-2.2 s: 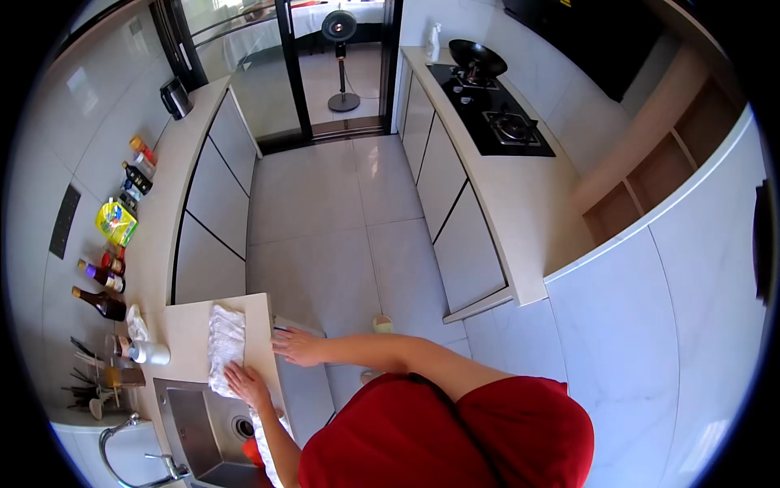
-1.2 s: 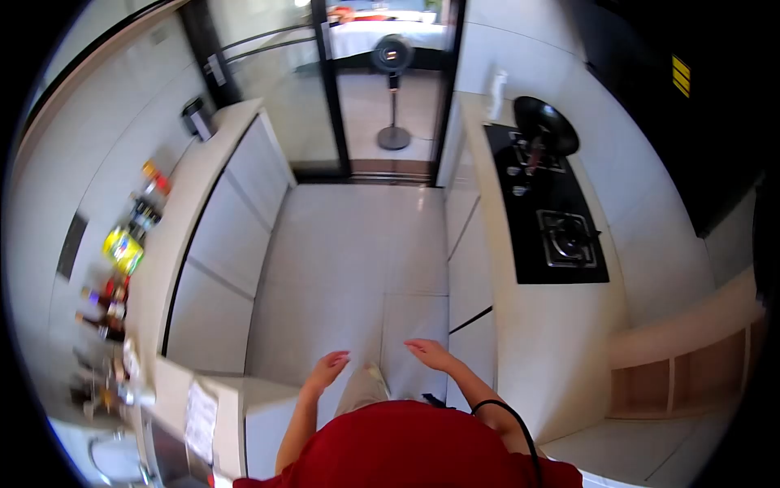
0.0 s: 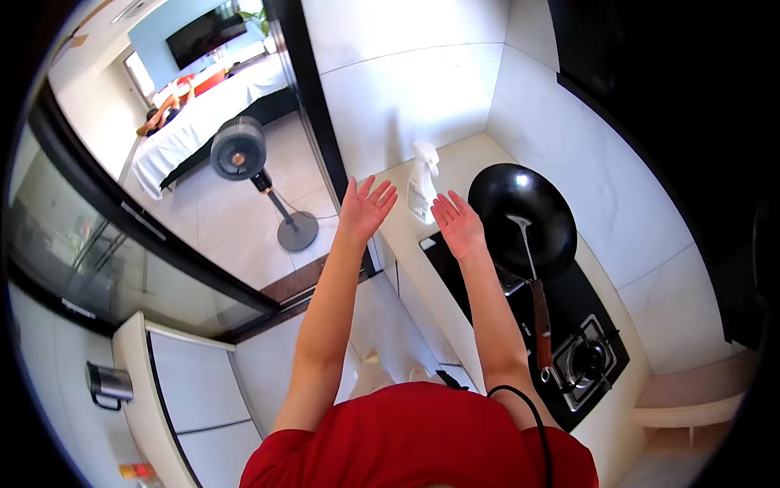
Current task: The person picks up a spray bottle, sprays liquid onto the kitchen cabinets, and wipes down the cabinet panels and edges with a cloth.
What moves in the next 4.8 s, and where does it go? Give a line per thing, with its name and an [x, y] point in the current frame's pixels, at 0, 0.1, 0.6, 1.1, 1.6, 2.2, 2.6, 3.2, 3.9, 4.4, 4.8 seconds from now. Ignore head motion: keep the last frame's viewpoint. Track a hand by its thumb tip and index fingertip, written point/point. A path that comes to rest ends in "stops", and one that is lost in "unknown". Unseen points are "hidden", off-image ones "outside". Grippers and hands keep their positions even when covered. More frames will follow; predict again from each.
white spray bottle: [422, 185] [422, 185] [423, 181] [424, 184] [423, 181] [362, 225] [246, 304] [190, 369] [198, 383] [205, 385] [206, 386]
left hand: [351, 177]/[374, 176] [358, 159]/[381, 161] [403, 125]/[422, 135] [417, 146]/[427, 143] [419, 152]/[421, 143] [339, 211]/[328, 198] [217, 311]/[207, 308] [166, 371]/[160, 381] [196, 404]/[195, 412] [209, 402]/[209, 397] [212, 401]/[211, 397]
right hand: [460, 199]/[448, 192] [459, 189]/[449, 183] [442, 163]/[437, 156] [441, 162]/[435, 158] [441, 159]/[437, 154] [351, 206]/[351, 193] [229, 323]/[222, 291] [166, 377]/[162, 364] [168, 389]/[159, 384] [180, 392]/[176, 390] [187, 392]/[184, 391]

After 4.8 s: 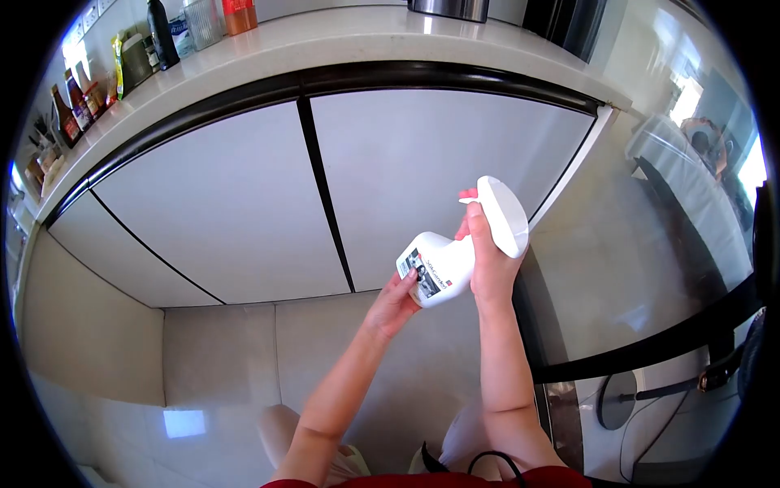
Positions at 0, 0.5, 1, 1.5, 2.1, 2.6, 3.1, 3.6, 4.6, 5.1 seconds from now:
white spray bottle: [456, 256] [507, 282] [494, 319] [473, 344] [509, 328] [401, 309] [345, 301] [237, 315] [129, 392] [185, 388]
left hand: [412, 268]/[422, 259] [460, 287]/[465, 279] [454, 324]/[461, 318] [439, 351]/[448, 346] [477, 329]/[486, 328] [378, 326]/[390, 308] [339, 318]/[357, 302] [257, 330]/[275, 309] [151, 404]/[153, 381] [207, 403]/[215, 384]
right hand: [474, 206]/[473, 191] [549, 234]/[547, 219] [525, 285]/[527, 271] [495, 312]/[497, 304] [541, 286]/[541, 281] [387, 296]/[396, 275] [301, 279]/[312, 258] [162, 309]/[175, 292] [76, 390]/[80, 380] [132, 387]/[140, 379]

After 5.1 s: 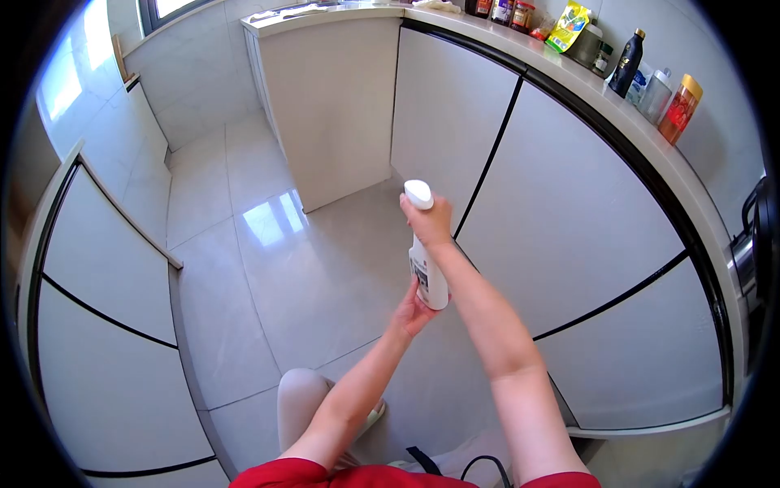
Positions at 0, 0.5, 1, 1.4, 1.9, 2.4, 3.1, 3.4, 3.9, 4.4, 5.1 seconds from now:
white spray bottle: [425, 250] [450, 292] [500, 356] [534, 411] [531, 424] [492, 339] [472, 247] [487, 254] [538, 152] [480, 83] [399, 56]
left hand: [414, 275]/[431, 273] [426, 303]/[438, 301] [474, 356]/[482, 361] [513, 397]/[515, 403] [512, 414]/[514, 421] [468, 353]/[478, 356] [455, 272]/[468, 275] [464, 294]/[478, 297] [438, 225]/[470, 242] [445, 95]/[448, 119] [380, 78]/[384, 98]
right hand: [402, 196]/[410, 202] [460, 250]/[463, 249] [536, 322]/[533, 324] [576, 398]/[576, 398] [562, 410]/[569, 409] [503, 312]/[512, 309] [474, 205]/[482, 206] [489, 218]/[504, 212] outside/[571, 17] [539, 33]/[542, 47] [423, 9]/[429, 18]

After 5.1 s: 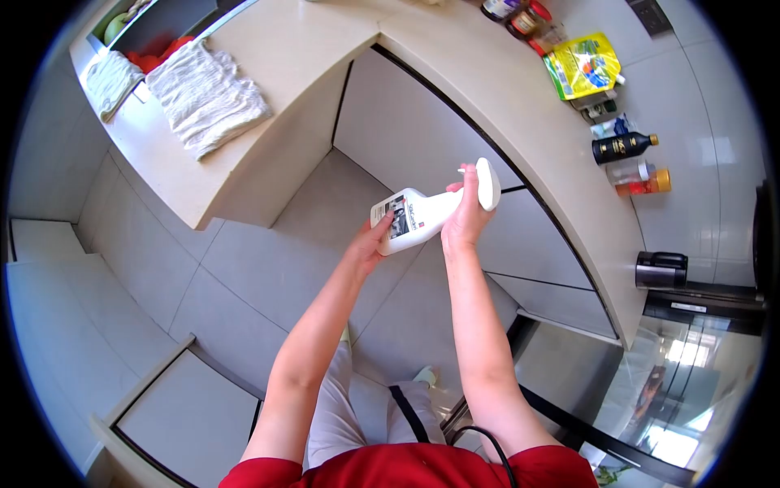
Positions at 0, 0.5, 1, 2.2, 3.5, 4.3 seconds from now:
white spray bottle: [427, 213] [367, 153] [464, 258] [580, 352] [672, 266] [561, 65]
left hand: [391, 213]/[389, 214] [332, 166]/[342, 172] [429, 250]/[425, 247] [567, 340]/[559, 335] [651, 281]/[662, 244] [573, 82]/[565, 59]
right hand: [474, 169]/[471, 168] [384, 78]/[387, 80] [515, 233]/[517, 227] [613, 348]/[610, 346] [700, 264]/[704, 251] [566, 89]/[564, 65]

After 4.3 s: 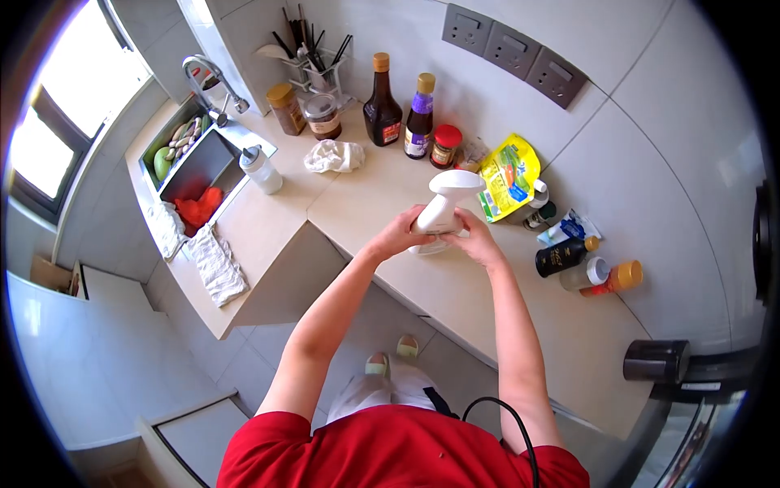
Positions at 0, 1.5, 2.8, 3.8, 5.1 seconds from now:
large white cloth: [217, 265] [263, 327] [522, 459] [507, 413] [547, 436]
left hand: [435, 239]/[437, 210] [266, 361]/[270, 354] [491, 450]/[499, 441] [503, 392]/[504, 404] [525, 455]/[533, 455]
right hand: [443, 239]/[450, 207] [287, 327]/[286, 328] [564, 475]/[565, 462] [518, 420]/[518, 412] [549, 438]/[557, 429]

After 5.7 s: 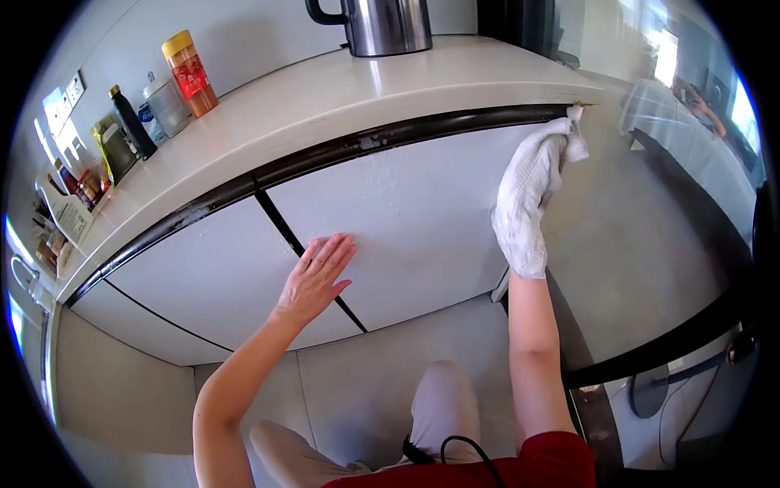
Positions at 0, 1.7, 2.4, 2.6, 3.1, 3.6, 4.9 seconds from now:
large white cloth: [531, 195] [344, 218] [419, 192] [423, 190] [495, 170] [295, 228] [411, 186]
left hand: [348, 283]/[352, 246] [303, 251]/[303, 210] [308, 255]/[311, 203] [308, 250]/[309, 199] [312, 250]/[309, 200] [283, 271]/[287, 244] [305, 272]/[310, 235]
right hand: [567, 155]/[572, 140] [318, 199]/[310, 160] [395, 169]/[402, 155] [407, 162]/[405, 140] [483, 131]/[505, 110] [265, 214]/[254, 181] [413, 165]/[428, 133]

